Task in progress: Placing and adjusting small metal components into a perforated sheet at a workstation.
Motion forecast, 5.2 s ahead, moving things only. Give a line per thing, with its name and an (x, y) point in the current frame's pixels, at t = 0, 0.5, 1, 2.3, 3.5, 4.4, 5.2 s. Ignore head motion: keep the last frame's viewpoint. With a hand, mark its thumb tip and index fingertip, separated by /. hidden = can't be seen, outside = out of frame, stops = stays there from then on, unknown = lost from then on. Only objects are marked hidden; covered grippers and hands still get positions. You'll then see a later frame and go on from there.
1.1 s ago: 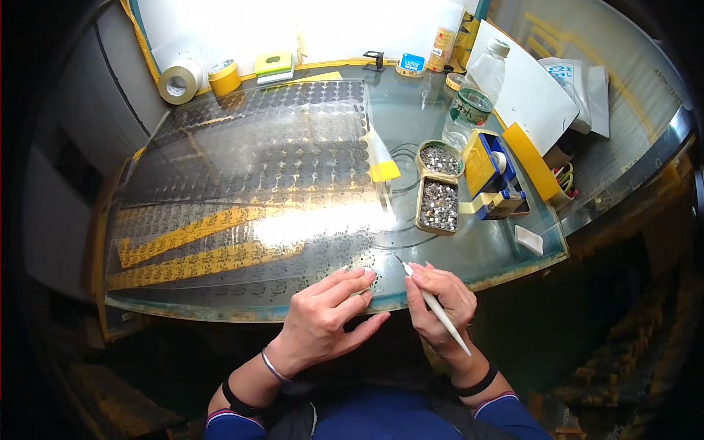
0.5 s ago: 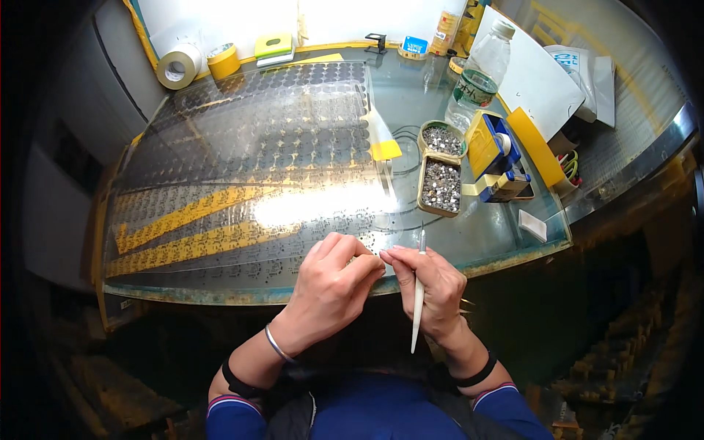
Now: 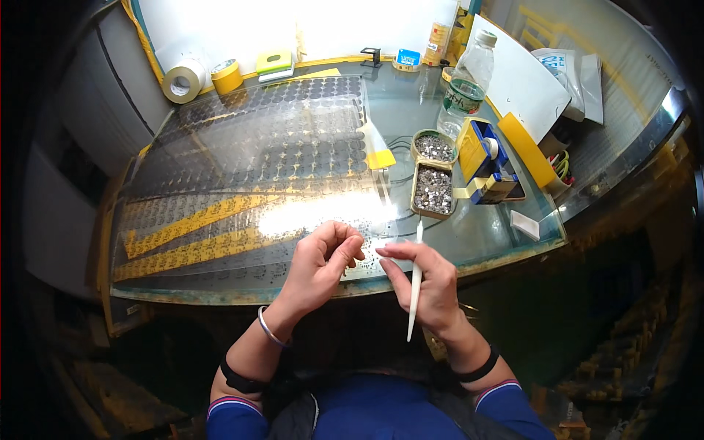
white craft knife: (416, 282) (415, 269) (412, 267) (415, 273) (415, 277) (421, 278) (473, 274)
tiny metal component: (362, 240) (363, 244) (367, 246) (372, 251) (372, 261) (371, 257) hidden
left hand: (358, 241)/(358, 244) (360, 246)/(360, 247) (362, 247)/(361, 249) (365, 257)/(367, 249) unknown
right hand: (384, 262)/(387, 248) (373, 252)/(380, 237) (372, 253)/(382, 238) (374, 258)/(390, 247) (374, 263)/(406, 267) (375, 265)/(409, 267) (437, 250)/(465, 260)

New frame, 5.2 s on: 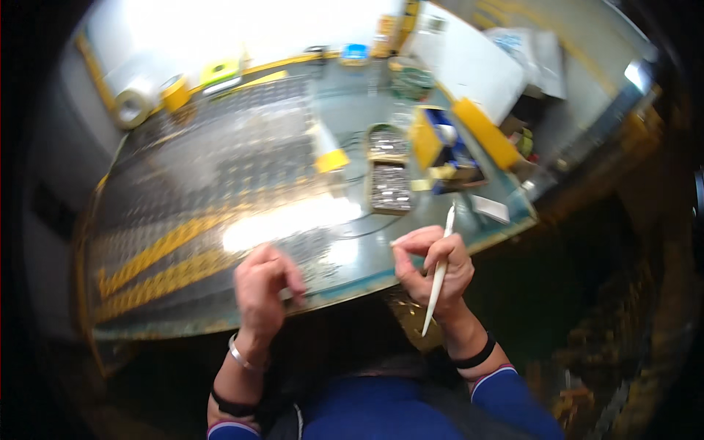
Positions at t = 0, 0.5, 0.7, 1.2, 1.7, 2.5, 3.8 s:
white craft knife: (440, 271) (529, 267) (514, 263) (437, 268) (430, 241) (434, 244) (431, 231)
clear plastic sheet with small dark patterns: (225, 240) (225, 240) (225, 240) (225, 240) (225, 240) (225, 240) (228, 221)
left hand: (271, 261)/(283, 272) (263, 247)/(279, 274) (273, 247)/(288, 263) (290, 252)/(296, 244) (371, 193)/(374, 179) (318, 316)/(326, 264) (228, 377)/(240, 371)
right hand: (397, 250)/(429, 258) (522, 243)/(531, 251) (514, 241)/(521, 250) (407, 242)/(426, 246) (395, 222)/(406, 225) (400, 221)/(411, 226) (390, 197)/(400, 197)

